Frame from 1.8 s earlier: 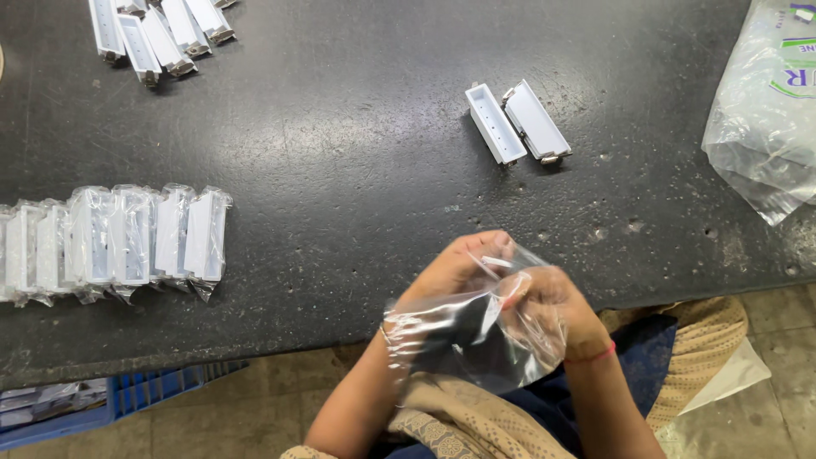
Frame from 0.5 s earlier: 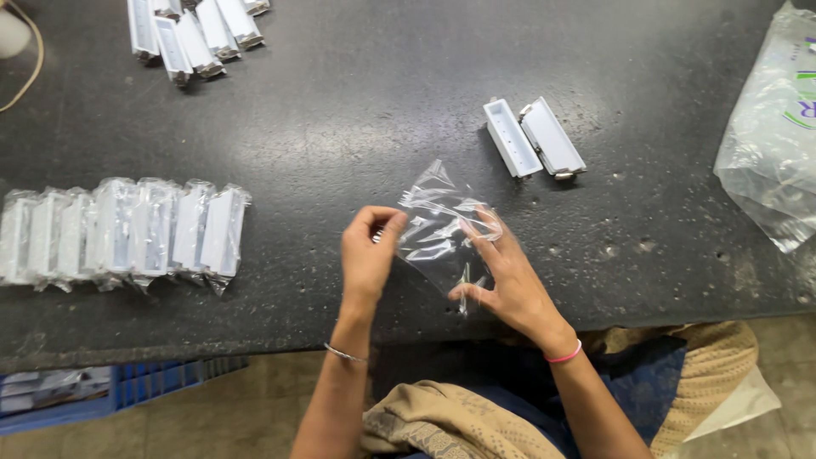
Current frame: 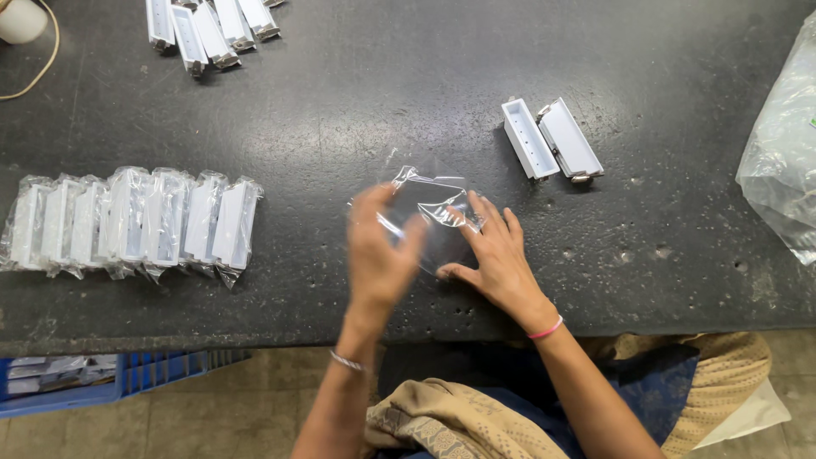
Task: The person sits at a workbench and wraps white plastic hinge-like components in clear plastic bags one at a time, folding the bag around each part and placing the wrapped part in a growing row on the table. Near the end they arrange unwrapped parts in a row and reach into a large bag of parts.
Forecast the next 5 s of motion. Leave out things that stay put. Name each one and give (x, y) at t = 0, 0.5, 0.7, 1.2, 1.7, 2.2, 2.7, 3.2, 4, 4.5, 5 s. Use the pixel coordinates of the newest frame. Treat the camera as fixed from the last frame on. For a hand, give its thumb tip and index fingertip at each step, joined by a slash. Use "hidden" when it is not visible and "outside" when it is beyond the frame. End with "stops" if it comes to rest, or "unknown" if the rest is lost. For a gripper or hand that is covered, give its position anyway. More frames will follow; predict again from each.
white plastic hinge-like part: (529, 139) (529, 139) (527, 137) (511, 252) (462, 197) (438, 190) (437, 194) (456, 267) (460, 241) (472, 251) (488, 253)
small clear plastic bag: (423, 217) (416, 200) (416, 198) (420, 198) (425, 204) (431, 200) (440, 192) (462, 257) (468, 236) (468, 235) (485, 243)
left hand: (417, 225)/(395, 190) (445, 225)/(441, 200) (451, 216)/(445, 195) (461, 217)/(453, 197) (483, 229)/(478, 197) (488, 223)/(481, 193) (501, 210)/(490, 178) (462, 262)/(448, 202) (469, 199)/(464, 199) (428, 184)/(413, 181) (482, 243)/(473, 232)
right hand: (447, 273)/(452, 210) (512, 204)/(515, 184) (529, 169)/(541, 159) (554, 243)/(550, 249) (492, 243)/(485, 236) (475, 231)/(471, 224) (469, 238)/(472, 218) (503, 281)/(494, 270) (552, 230)/(550, 215) (496, 247)/(491, 227) (514, 246)/(507, 230)

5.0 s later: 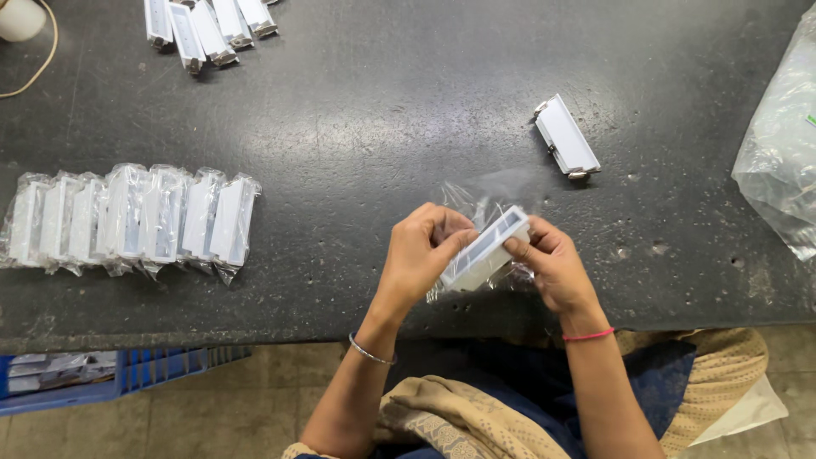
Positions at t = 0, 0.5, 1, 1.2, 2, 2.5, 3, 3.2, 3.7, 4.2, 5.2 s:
white plastic hinge-like part: (485, 249) (490, 266) (486, 276) (477, 275) (475, 248) (482, 247) (493, 251) (493, 251) (497, 247) (488, 250) (482, 243)
small clear plastic bag: (482, 238) (492, 253) (486, 260) (480, 262) (481, 240) (489, 240) (497, 248) (495, 250) (498, 246) (488, 250) (482, 243)
left hand: (478, 239)/(469, 228) (495, 240)/(489, 217) (502, 248)/(463, 194) (498, 249)/(477, 199) (483, 242)/(464, 219) (484, 246)/(473, 229) (481, 261)/(500, 235) (483, 261)/(500, 231) (484, 255)/(498, 228) (481, 259)/(497, 229) (477, 264)/(477, 210)
right hand: (511, 241)/(504, 226) (504, 258)/(498, 239) (508, 269)/(499, 242) (496, 270)/(487, 242) (531, 226)/(523, 214) (502, 238)/(494, 224) (506, 240)/(498, 225) (504, 241)/(494, 229) (514, 230)/(495, 227) (500, 242)/(492, 228) (500, 230)/(496, 211)

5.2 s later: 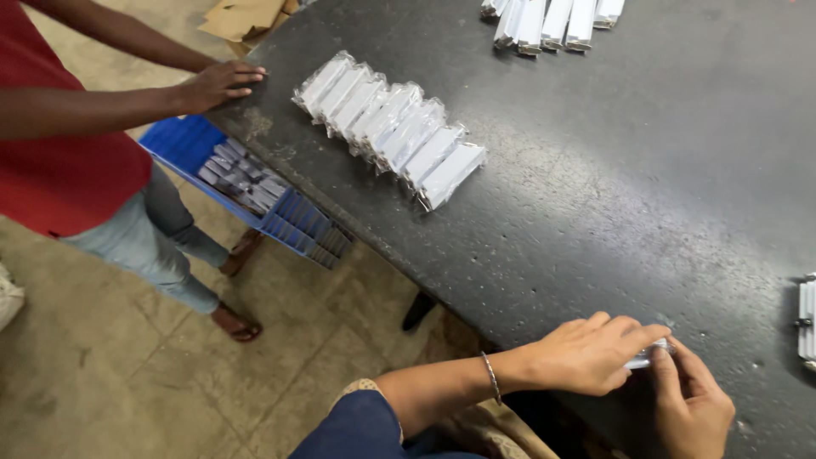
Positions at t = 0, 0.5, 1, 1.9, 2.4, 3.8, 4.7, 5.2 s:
white plastic hinge-like part: (645, 353) (436, 133) (431, 137) (421, 147) stops
small clear plastic bag: (645, 353) (435, 133) (431, 137) (422, 145) stops
small clear plastic bag: hidden hidden hidden hidden outside (645, 414) (582, 379) (685, 433)
left hand: (624, 366)/(665, 321) (436, 143)/(450, 102) unknown
right hand: (662, 354)/(670, 333) (651, 360)/(644, 339) (802, 458)/(806, 443) outside outside (718, 398)/(699, 404) (694, 433)/(664, 432) (709, 445)/(738, 432)

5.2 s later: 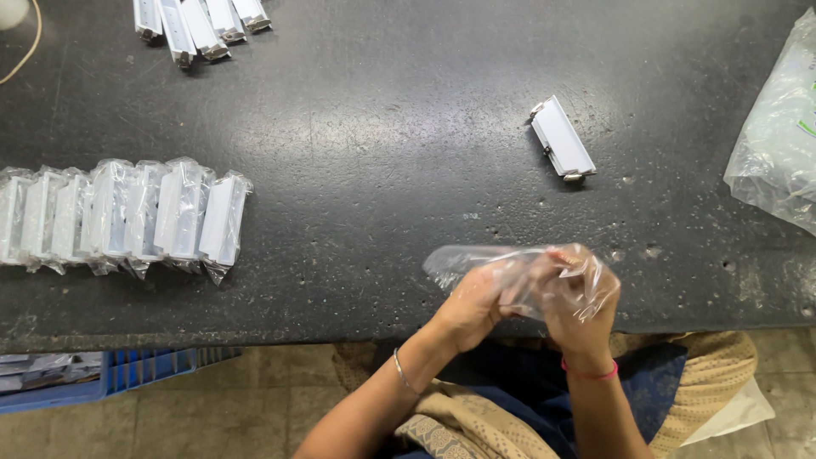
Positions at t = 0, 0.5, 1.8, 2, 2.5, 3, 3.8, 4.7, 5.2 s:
white plastic hinge-like part: (562, 138) (562, 138) (562, 138) (562, 138) (557, 142) (520, 243) (507, 230) (474, 204) (463, 198)
small clear plastic bag: (523, 280) (534, 247) (430, 207) (426, 214) (429, 211) (429, 207) (455, 218) (443, 197) (447, 209)
left hand: (520, 272)/(528, 280) (531, 304)/(532, 328) (437, 236)/(418, 197) (469, 253)/(455, 202) (463, 215)/(455, 195) (468, 210)/(465, 188) (482, 225)/(482, 205) (468, 250)/(474, 235) (480, 267)/(483, 252)
right hand: (539, 276)/(546, 255) (505, 231)/(530, 208) (457, 266)/(456, 212) (476, 258)/(463, 213) (566, 166)/(578, 163) (557, 252)/(547, 253) (533, 247)/(523, 248) (496, 240)/(489, 235) (488, 239)/(482, 231)

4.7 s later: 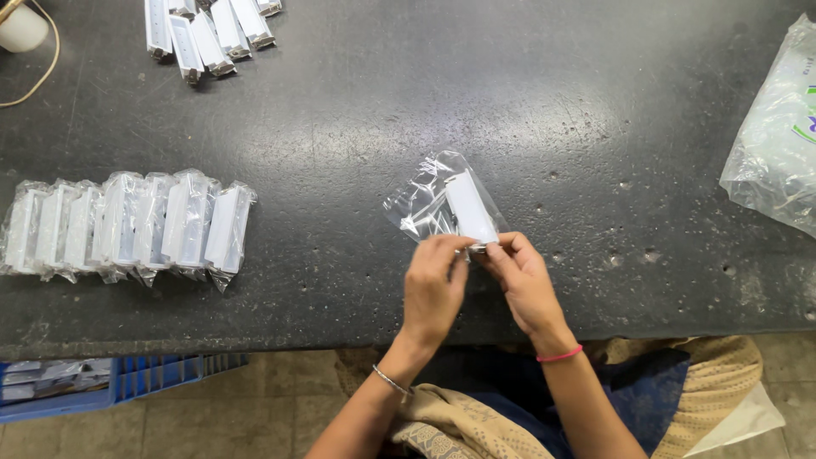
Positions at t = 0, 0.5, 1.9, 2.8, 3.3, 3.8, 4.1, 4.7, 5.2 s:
white plastic hinge-like part: (471, 210) (460, 205) (446, 281) (454, 270) (458, 265) (461, 294) (465, 280) (467, 277) (486, 271)
small clear plastic bag: (441, 204) (445, 216) (448, 284) (461, 261) (447, 246) (444, 286) (454, 264) (469, 263) (487, 255)
left hand: (466, 256)/(471, 241) (477, 273)/(480, 258) (464, 264)/(446, 213) (480, 246)/(480, 238) (409, 192)/(406, 195) (473, 230)/(472, 211) (399, 186)/(383, 155) (471, 245)/(454, 242) (478, 264)/(484, 245)
right hand: (494, 247)/(488, 241) (487, 245)/(481, 238) (504, 264)/(492, 254) (520, 240)/(518, 213) (484, 258)/(478, 244) (481, 279)/(470, 262) (491, 267)/(482, 254) stops

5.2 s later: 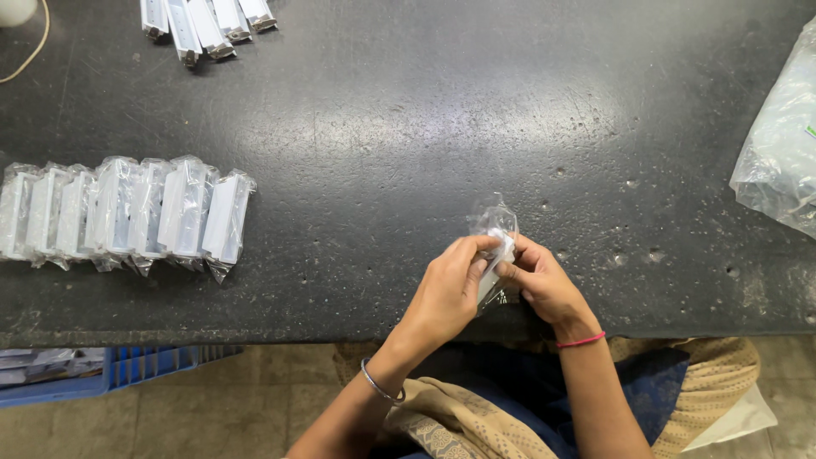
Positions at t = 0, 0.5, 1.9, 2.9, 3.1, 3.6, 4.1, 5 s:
white plastic hinge-like part: (492, 268) (477, 280) (479, 250) (488, 251) (488, 251) (486, 254) (488, 251) (445, 221)
small clear plastic bag: (492, 251) (479, 267) (488, 243) (492, 250) (490, 250) (487, 254) (489, 250) (447, 220)
left hand: (484, 261)/(491, 241) (493, 262)/(466, 209) (479, 253)/(471, 225) (478, 258)/(492, 233) (478, 258)/(492, 233) (479, 264)/(494, 232) (480, 258)/(495, 232) (431, 243)/(427, 197)
right hand: (496, 266)/(487, 244) (494, 273)/(484, 245) (502, 242)/(493, 225) (509, 249)/(494, 228) (510, 249)/(493, 227) (498, 238)/(493, 228) (504, 234)/(498, 230) (501, 237)/(498, 213)

